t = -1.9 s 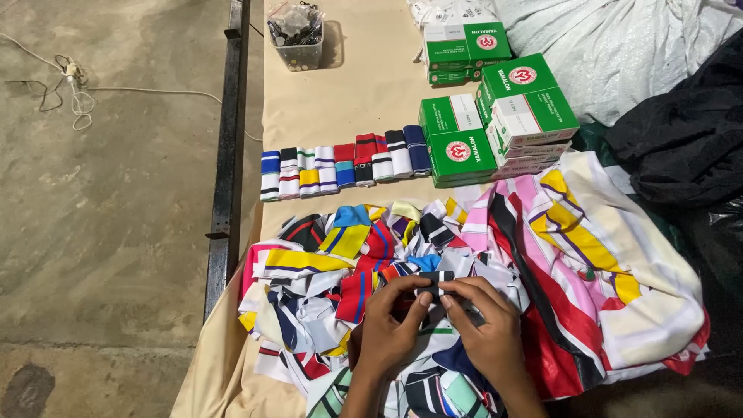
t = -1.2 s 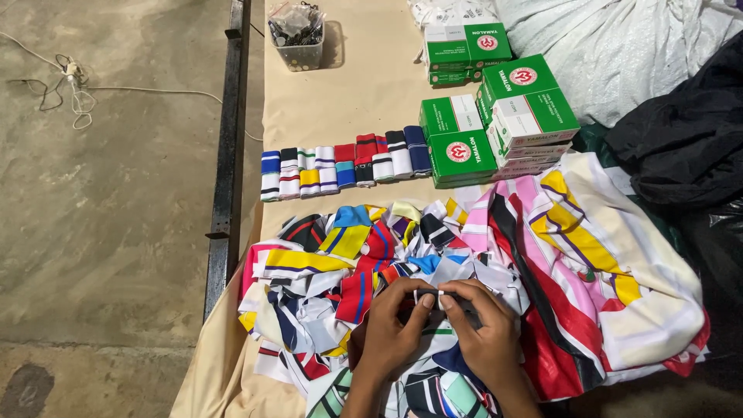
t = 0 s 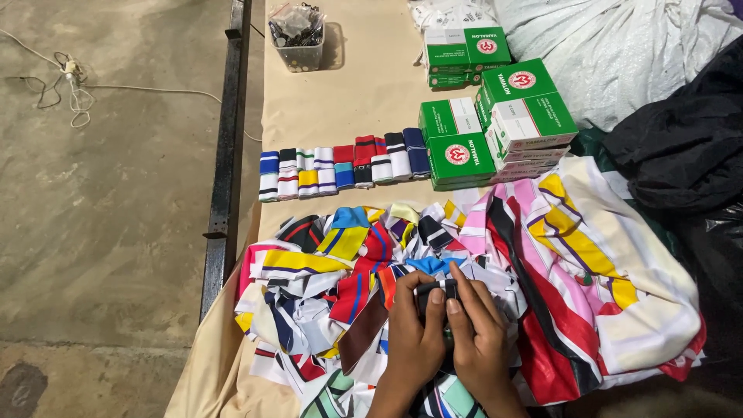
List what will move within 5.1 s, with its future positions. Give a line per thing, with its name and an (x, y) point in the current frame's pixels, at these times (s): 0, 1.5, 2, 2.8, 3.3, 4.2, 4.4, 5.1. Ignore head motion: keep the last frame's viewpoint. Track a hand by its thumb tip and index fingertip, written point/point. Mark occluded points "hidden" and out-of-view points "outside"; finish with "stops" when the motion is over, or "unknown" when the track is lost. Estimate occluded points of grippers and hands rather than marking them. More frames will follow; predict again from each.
left hand: (435, 290)/(432, 285) (435, 303)/(438, 289) (431, 305)/(430, 292) (433, 306)/(433, 299) (420, 300)/(421, 292) (425, 305)/(427, 299) stops
right hand: (454, 302)/(453, 263) (454, 296)/(446, 284) (448, 303)/(442, 285) (446, 306)/(441, 284) (435, 302)/(426, 274) (446, 305)/(438, 291) stops

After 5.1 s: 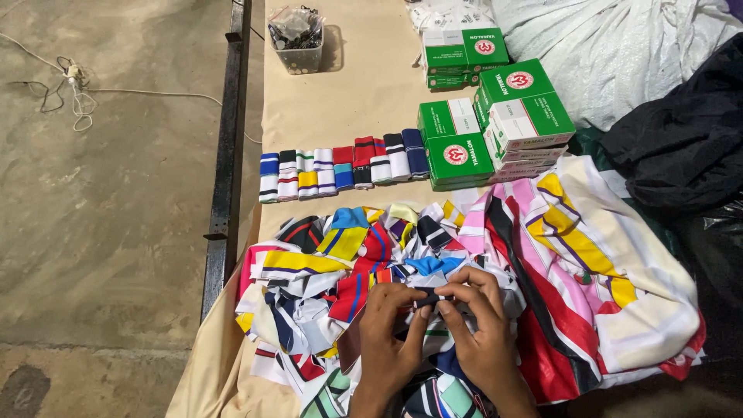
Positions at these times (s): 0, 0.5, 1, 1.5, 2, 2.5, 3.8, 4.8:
left hand: (426, 306)/(422, 296) (426, 305)/(421, 293) (415, 300)/(414, 293) (422, 302)/(423, 295) (414, 298)/(414, 288) (428, 307)/(426, 293) (420, 302)/(421, 294) (410, 296)/(408, 291)
right hand: (445, 304)/(439, 290) (443, 303)/(439, 285) (439, 301)/(433, 284) (441, 302)/(437, 291) (436, 313)/(437, 284) (439, 309)/(432, 293) (439, 306)/(434, 296) (433, 307)/(434, 260)

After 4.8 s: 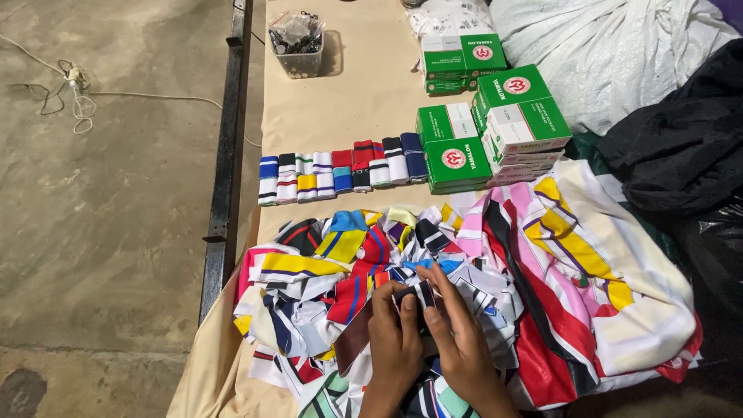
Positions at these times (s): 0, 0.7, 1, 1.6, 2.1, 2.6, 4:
black fabric strip with white stripes: (414, 296) (427, 297) (428, 292) (422, 304) (420, 300) (431, 293) (434, 305)
left hand: (408, 297)/(405, 293) (419, 302)/(423, 280) (425, 304)/(423, 282) (417, 304)/(416, 299) (412, 300)/(413, 294) (430, 310)/(425, 299) (426, 312)/(425, 310)
right hand: (430, 308)/(431, 261) (445, 302)/(441, 288) (439, 308)/(438, 282) (439, 301)/(425, 275) (429, 309)/(430, 273) (447, 309)/(439, 286) (444, 315)/(437, 295)

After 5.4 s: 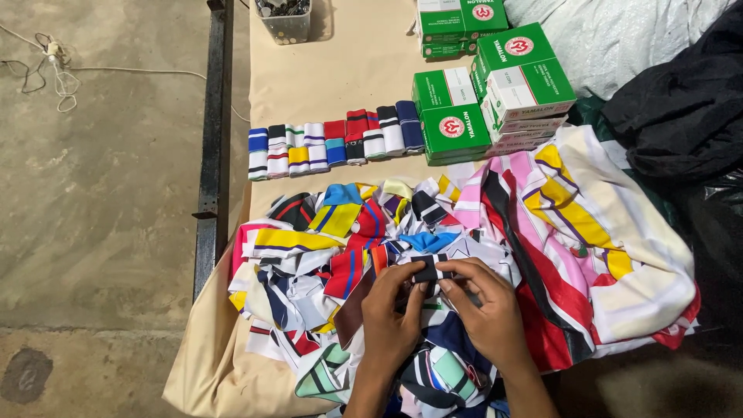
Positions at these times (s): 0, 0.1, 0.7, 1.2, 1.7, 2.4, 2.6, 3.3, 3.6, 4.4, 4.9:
left hand: (423, 284)/(422, 264) (422, 284)/(424, 269) (425, 281)/(426, 276) (422, 277)/(424, 274) (414, 276)/(418, 269) (418, 278)/(414, 263) (423, 287)/(426, 280) (423, 287)/(420, 266) (420, 284)/(422, 266) (421, 279)/(419, 271) (421, 278)/(420, 278)
right hand: (446, 283)/(438, 267) (446, 283)/(439, 270) (444, 284)/(439, 267) (437, 284)/(438, 257) (434, 281)/(431, 245) (438, 283)/(438, 277) (444, 282)/(445, 273) (437, 287)/(435, 262) (439, 283)/(436, 268) (444, 275)/(440, 255) (442, 281)/(435, 269)

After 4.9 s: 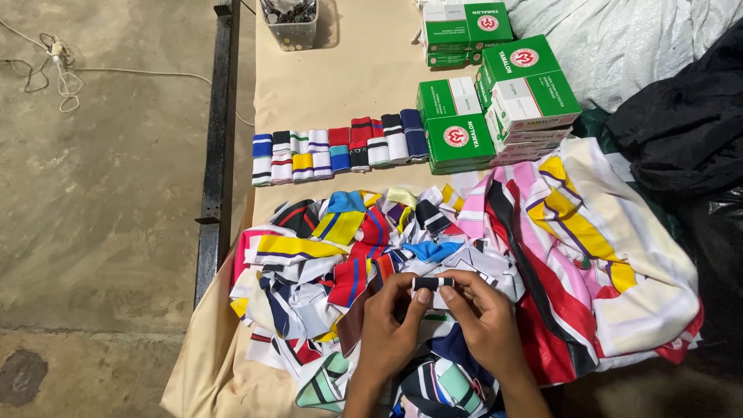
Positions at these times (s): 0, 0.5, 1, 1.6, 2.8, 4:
black fabric strip with white stripes: (432, 284) (431, 289) (431, 291) (434, 289) (419, 287) (367, 123)
left hand: (426, 289)/(424, 289) (428, 293)/(423, 287) (427, 292)/(425, 290) (432, 294)/(431, 289) (422, 299)/(413, 285) (369, 121)/(365, 115)
right hand: (447, 292)/(439, 280) (446, 292)/(440, 293) (442, 294)/(438, 284) (441, 298)/(435, 284) (428, 297)/(424, 276) (435, 273)/(428, 258)

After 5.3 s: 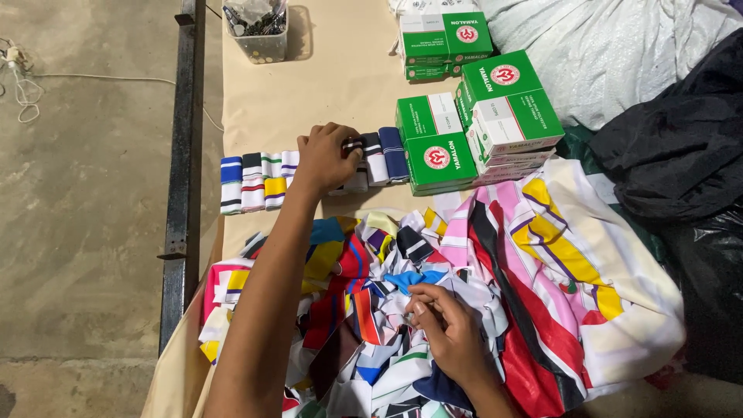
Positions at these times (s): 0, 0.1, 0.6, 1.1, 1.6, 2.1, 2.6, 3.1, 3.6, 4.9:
light blue and white fabric strip: (412, 279) (412, 279) (412, 279) (412, 279) (412, 279) (412, 279) (412, 279) (412, 279) (399, 286) (418, 398)
left hand: (357, 151)/(356, 137) (356, 162)/(358, 137) (360, 155)/(356, 142) (365, 199)/(360, 146) (369, 200)/(364, 140) (372, 202)/(366, 133) (408, 328)/(412, 288) (415, 343)/(416, 326) (406, 347)/(411, 330) (356, 312)/(357, 279)
right hand: (417, 304)/(409, 290) (417, 304)/(409, 290) (417, 304)/(408, 289) (415, 304)/(407, 288) (415, 304)/(407, 289) (416, 305)/(408, 290) (418, 309)/(412, 296) (431, 313)/(422, 301) (403, 306)/(396, 284) outside

